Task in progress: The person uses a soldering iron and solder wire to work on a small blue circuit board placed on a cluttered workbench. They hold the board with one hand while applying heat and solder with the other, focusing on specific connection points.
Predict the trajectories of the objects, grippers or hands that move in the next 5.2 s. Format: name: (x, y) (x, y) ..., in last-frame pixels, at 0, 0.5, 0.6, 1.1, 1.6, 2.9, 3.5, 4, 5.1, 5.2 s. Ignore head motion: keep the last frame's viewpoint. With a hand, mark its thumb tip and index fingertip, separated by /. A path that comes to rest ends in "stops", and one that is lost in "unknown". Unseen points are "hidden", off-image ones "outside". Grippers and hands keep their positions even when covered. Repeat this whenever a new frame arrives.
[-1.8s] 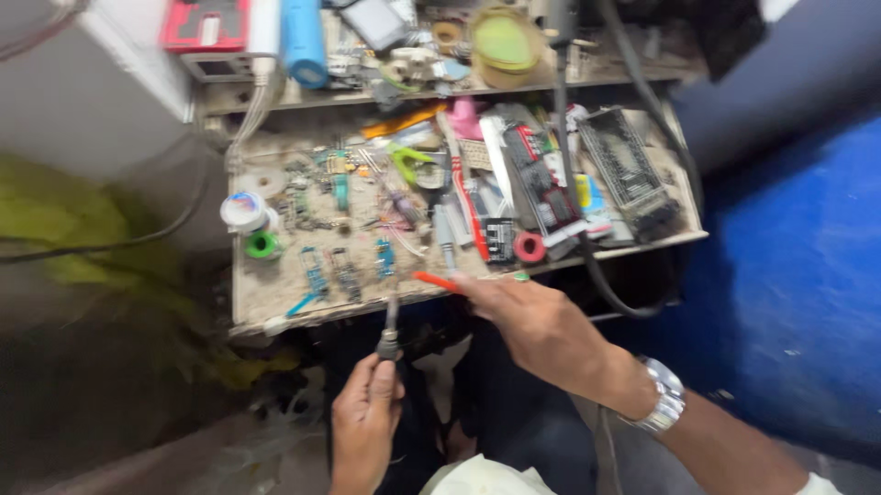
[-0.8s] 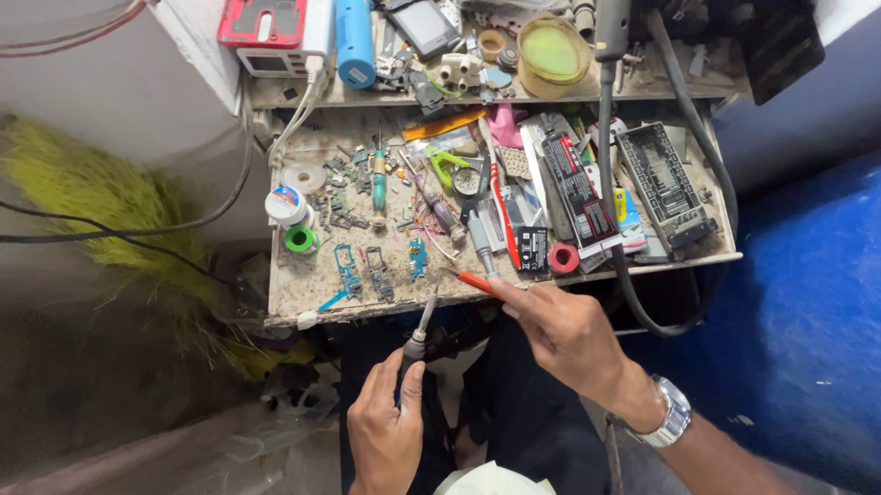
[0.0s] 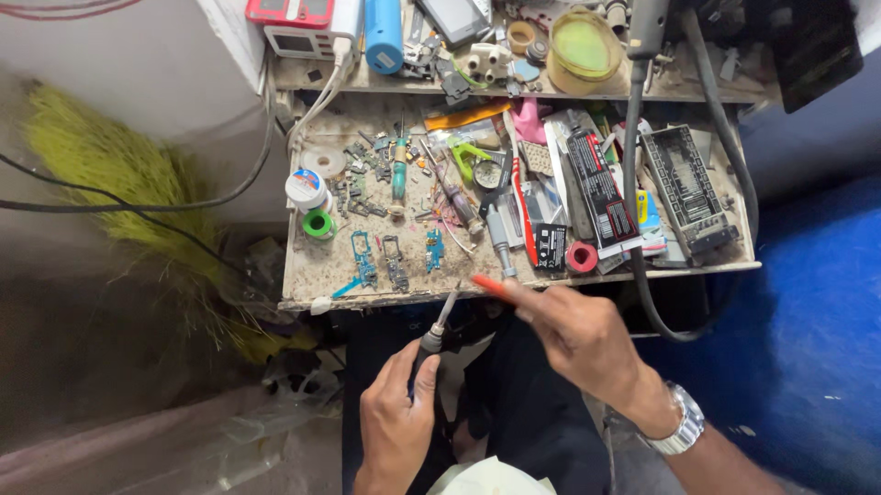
left hand: (433, 359)/(422, 338) (431, 357)/(423, 336) (430, 359)/(427, 341) (420, 360)/(440, 349) (416, 354)/(438, 371) (445, 365)/(437, 357) (444, 365)/(441, 358) stops

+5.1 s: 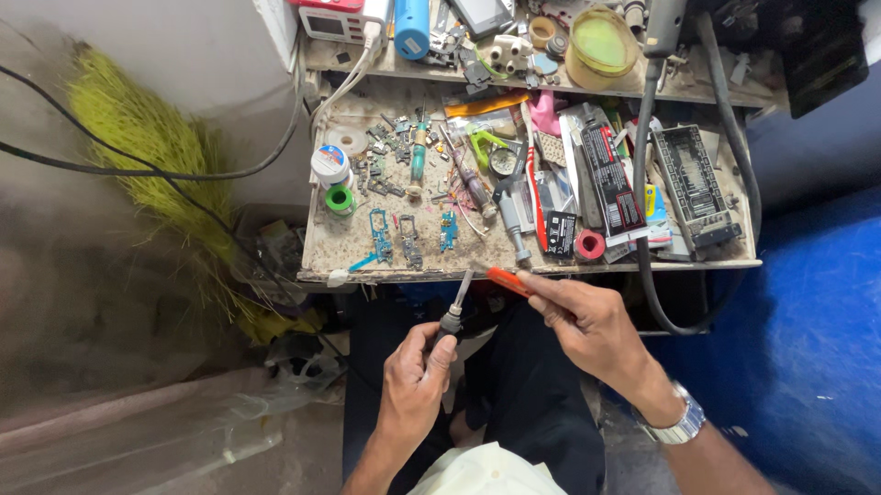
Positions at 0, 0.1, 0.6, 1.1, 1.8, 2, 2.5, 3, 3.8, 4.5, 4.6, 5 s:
orange utility knife: (513, 282) (515, 280) (515, 284) (515, 285) (512, 283) (507, 289) (510, 282) (512, 278) (526, 271) (565, 225) (556, 196) (531, 157)
left hand: (453, 339)/(452, 333) (452, 339)/(453, 332) (457, 339)/(446, 331) (458, 344)/(440, 332) (438, 341)/(450, 326) (445, 344)/(446, 333) (429, 336)/(458, 347) (422, 331)/(451, 349) (447, 341)/(436, 333) (448, 351)/(435, 334) (441, 364)/(442, 337) (447, 347)/(427, 326)
right hand: (536, 304)/(523, 272) (535, 303)/(526, 270) (537, 307)/(525, 272) (538, 311)/(524, 275) (534, 307)/(521, 271) (530, 313)/(515, 278) (527, 304)/(516, 271) (532, 303)/(517, 265) (543, 296)/(535, 262) (574, 259)/(578, 214) (564, 247)/(561, 198) (543, 205)/(535, 165)

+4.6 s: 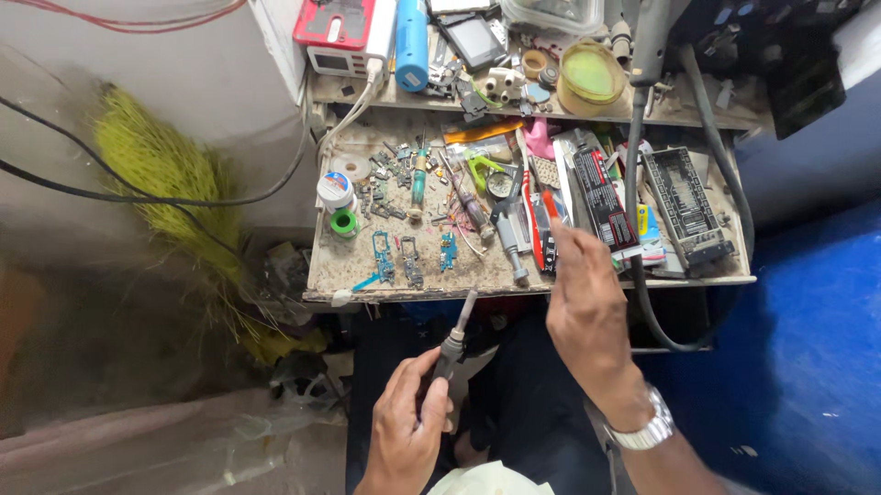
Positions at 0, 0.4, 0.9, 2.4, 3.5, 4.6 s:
orange utility knife: (553, 216) (530, 178) (533, 200) stops
blue-handled soldering iron: (442, 368) (438, 347) (531, 336) (587, 299) (564, 309) (552, 294)
left hand: (442, 382)/(443, 356) (447, 366)/(428, 345) (516, 368)/(489, 323) (422, 262)/(440, 236) (442, 266)/(438, 237) (438, 270)/(423, 197)
right hand: (561, 267)/(557, 220) (540, 226)/(531, 188) (507, 330)/(528, 302) (613, 287)/(570, 289) (541, 297)/(545, 276) (526, 283)/(529, 269)

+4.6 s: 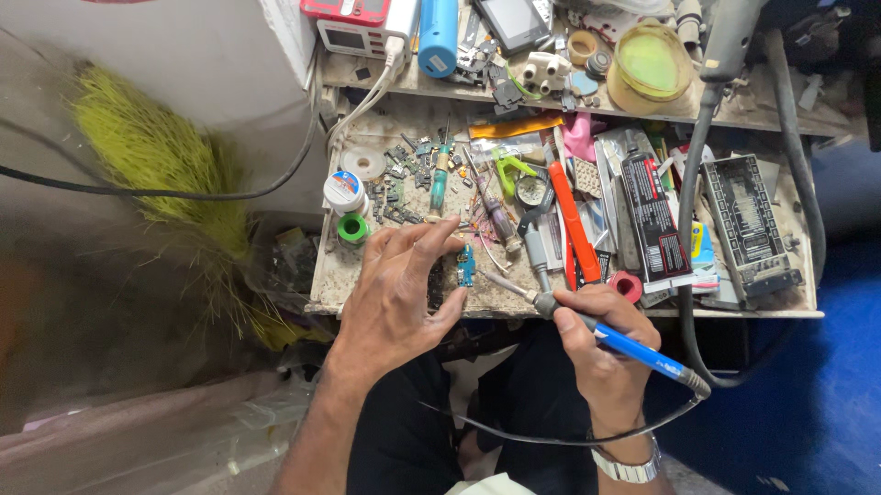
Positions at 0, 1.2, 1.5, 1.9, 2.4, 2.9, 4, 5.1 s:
blue-handled soldering iron: (589, 327) (588, 329) (623, 293) (597, 250) (653, 279) (669, 315) (631, 411) (628, 405)
left hand: (462, 293)/(450, 215) (464, 288)/(454, 213) (464, 291)/(457, 232) (463, 292)/(456, 235) (465, 291)/(457, 236) (464, 291)/(459, 239) (421, 380)/(406, 364) (344, 297)/(335, 297)
right hand: (560, 312)/(565, 295) (563, 315)/(568, 296) (596, 276)/(611, 261) (563, 225)/(582, 205) (648, 252)/(631, 248) (677, 287)/(640, 283) (597, 389)/(621, 357) (597, 386)/(615, 351)

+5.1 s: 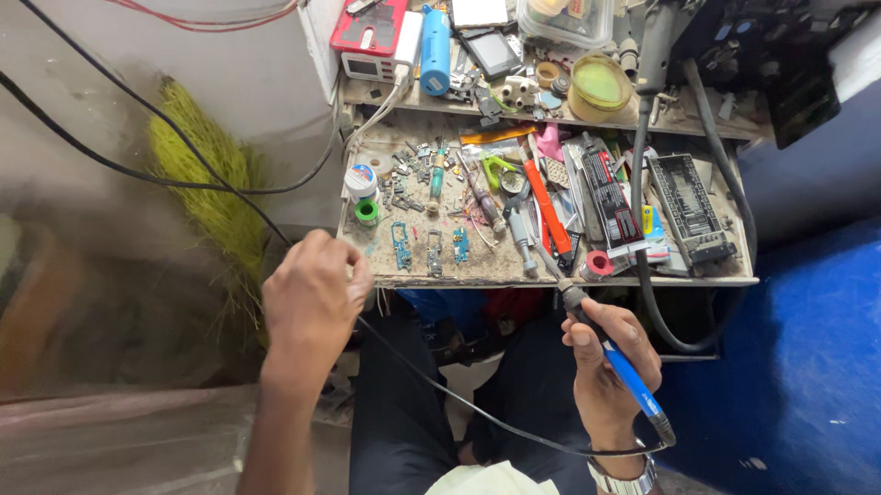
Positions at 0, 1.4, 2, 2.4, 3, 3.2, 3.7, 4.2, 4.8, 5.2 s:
blue-handled soldering iron: (600, 340) (597, 334) (594, 333) (591, 331) (589, 330) (589, 330) (587, 333) (583, 333) (577, 325) (574, 318)
left hand: (361, 267)/(353, 267) (373, 293)/(367, 274) (371, 286)/(365, 281) (364, 258)/(367, 256) (352, 247)/(346, 242) (349, 268)/(343, 261) (363, 294)/(362, 276) (379, 306)/(367, 282) (381, 286)/(368, 264) (358, 241)/(352, 226)
right hand: (574, 326)/(587, 298) (571, 320)/(580, 298) (569, 319)/(576, 296) (566, 317)/(575, 294) (563, 315)/(572, 293) (563, 315)/(572, 293) (563, 318)/(571, 296) (557, 318)/(566, 297) (556, 314)/(563, 288) (550, 310)/(557, 283)

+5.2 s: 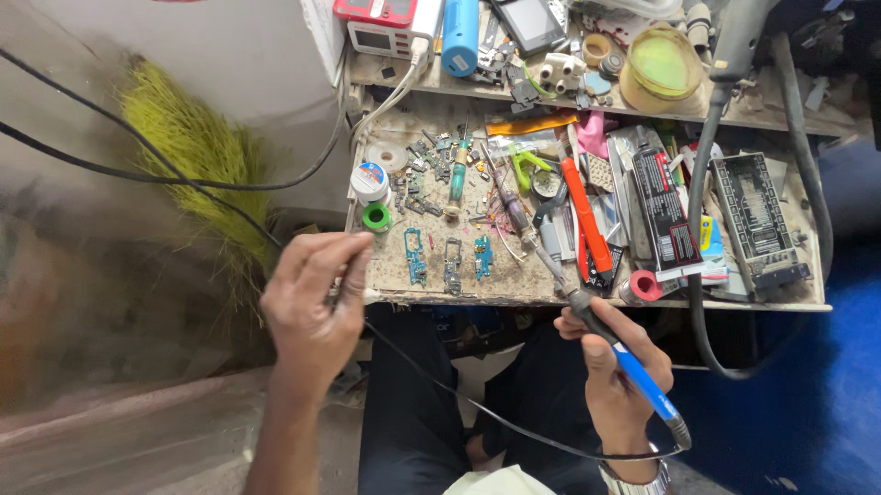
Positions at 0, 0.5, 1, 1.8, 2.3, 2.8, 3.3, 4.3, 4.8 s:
blue-handled soldering iron: (614, 346) (586, 341) (588, 337) (585, 334) (580, 333) stops
left hand: (370, 253)/(363, 240) (449, 267)/(449, 250) (313, 277)/(329, 229) (457, 270)/(460, 242) (473, 269)/(467, 207) (473, 269)/(466, 198) stops
right hand: (587, 336)/(596, 302) (555, 320)/(567, 298) (560, 319)/(565, 299) (559, 316)/(563, 296) (547, 317)/(553, 296) stops

